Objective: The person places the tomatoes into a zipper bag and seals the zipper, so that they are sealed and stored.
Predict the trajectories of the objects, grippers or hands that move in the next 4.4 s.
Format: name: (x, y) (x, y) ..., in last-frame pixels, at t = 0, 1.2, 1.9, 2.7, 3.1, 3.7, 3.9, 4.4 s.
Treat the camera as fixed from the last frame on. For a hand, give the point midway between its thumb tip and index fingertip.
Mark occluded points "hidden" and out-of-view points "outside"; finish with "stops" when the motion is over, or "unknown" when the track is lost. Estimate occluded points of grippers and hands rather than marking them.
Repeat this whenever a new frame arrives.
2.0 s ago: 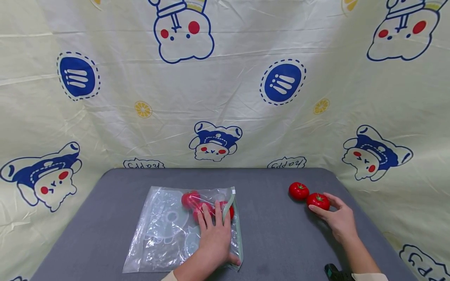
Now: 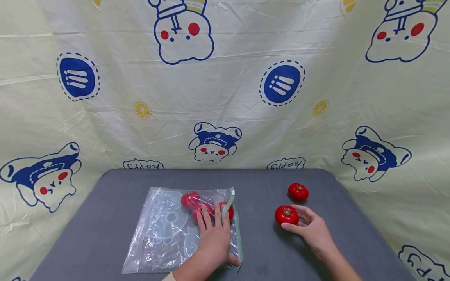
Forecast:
red tomato: (286, 216) (259, 222) (249, 223) (242, 223) (239, 223) (235, 221) stops
right hand: (293, 211) (267, 218) (258, 218) (252, 219) (249, 219) (244, 218) stops

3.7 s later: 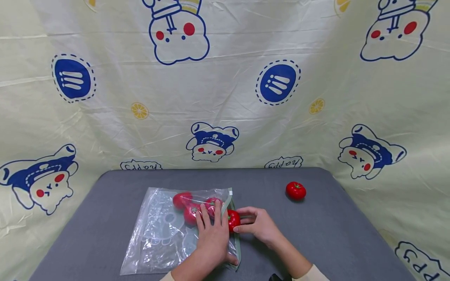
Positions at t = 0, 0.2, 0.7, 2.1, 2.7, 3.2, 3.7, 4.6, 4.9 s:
red tomato: (233, 220) (232, 220) (230, 220) (214, 217) stops
right hand: (242, 217) (242, 217) (241, 218) (247, 213) (260, 204) (274, 197) (288, 187) (304, 183) (302, 183)

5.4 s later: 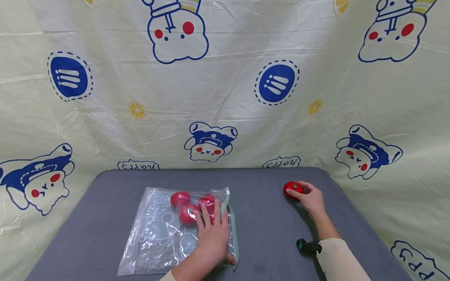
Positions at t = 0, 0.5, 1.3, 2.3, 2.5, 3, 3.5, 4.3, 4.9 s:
red tomato: (293, 190) (293, 191) (293, 190) (286, 195) (285, 195) (281, 200) (274, 206) (258, 215) (247, 221)
right hand: (299, 184) (299, 185) (299, 186) (292, 190) (291, 191) (286, 196) (280, 202) (265, 212) (255, 216)

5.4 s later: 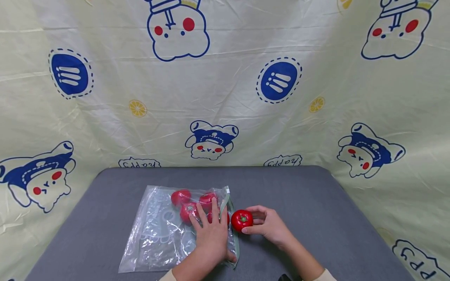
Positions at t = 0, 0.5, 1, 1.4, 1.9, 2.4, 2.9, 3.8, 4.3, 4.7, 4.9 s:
red tomato: (242, 221) (237, 223) (234, 223) (232, 223) (230, 222) (222, 220) (220, 216) (218, 210) stops
left hand: (239, 230) (240, 229) (239, 229) (240, 229) (241, 227) (241, 227) (242, 227) (242, 225) (241, 223) (243, 220) (245, 218)
right hand: (251, 217) (247, 218) (244, 218) (242, 218) (238, 220) (236, 221) (239, 215) (248, 223) (249, 235) (243, 246) (243, 248)

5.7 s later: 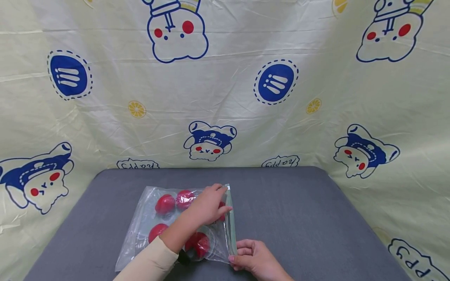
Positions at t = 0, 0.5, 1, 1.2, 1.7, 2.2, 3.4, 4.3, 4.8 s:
clear zipper bag: (179, 226) (181, 226) (181, 226) (182, 226) (182, 227) (183, 228) (201, 232) (211, 226) (215, 223)
red tomato: (198, 245) (198, 245) (198, 245) (198, 245) (196, 243) (198, 245) (220, 245) (233, 228) (239, 217)
red tomato: (219, 212) (219, 212) (219, 212) (219, 212) (216, 212) (214, 213) (204, 219) (216, 214) (218, 210)
left hand: (238, 198) (234, 186) (235, 185) (236, 187) (233, 192) (232, 189) (220, 180) (214, 175) (209, 175)
right hand: (238, 251) (238, 252) (238, 252) (238, 253) (239, 253) (240, 254) (266, 234) (271, 198) (266, 183)

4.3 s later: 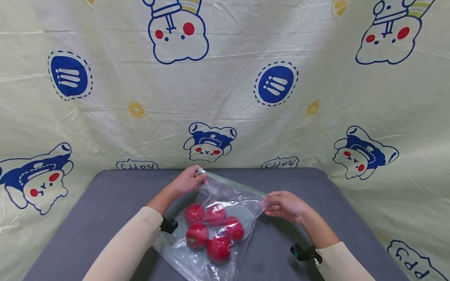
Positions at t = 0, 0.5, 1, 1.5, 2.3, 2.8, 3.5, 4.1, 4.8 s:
clear zipper bag: (211, 227) (215, 224) (217, 221) (217, 218) stops
red tomato: (233, 229) (238, 219) (239, 211) (237, 208) (234, 207) (235, 206) (234, 203) (231, 198) (231, 198)
left hand: (213, 176) (208, 176) (204, 177) (200, 177) (196, 175) (197, 173) (199, 173) stops
right hand: (271, 199) (265, 184) (257, 174) (253, 170) (253, 170) (256, 171) (257, 171) (258, 166) (235, 162)

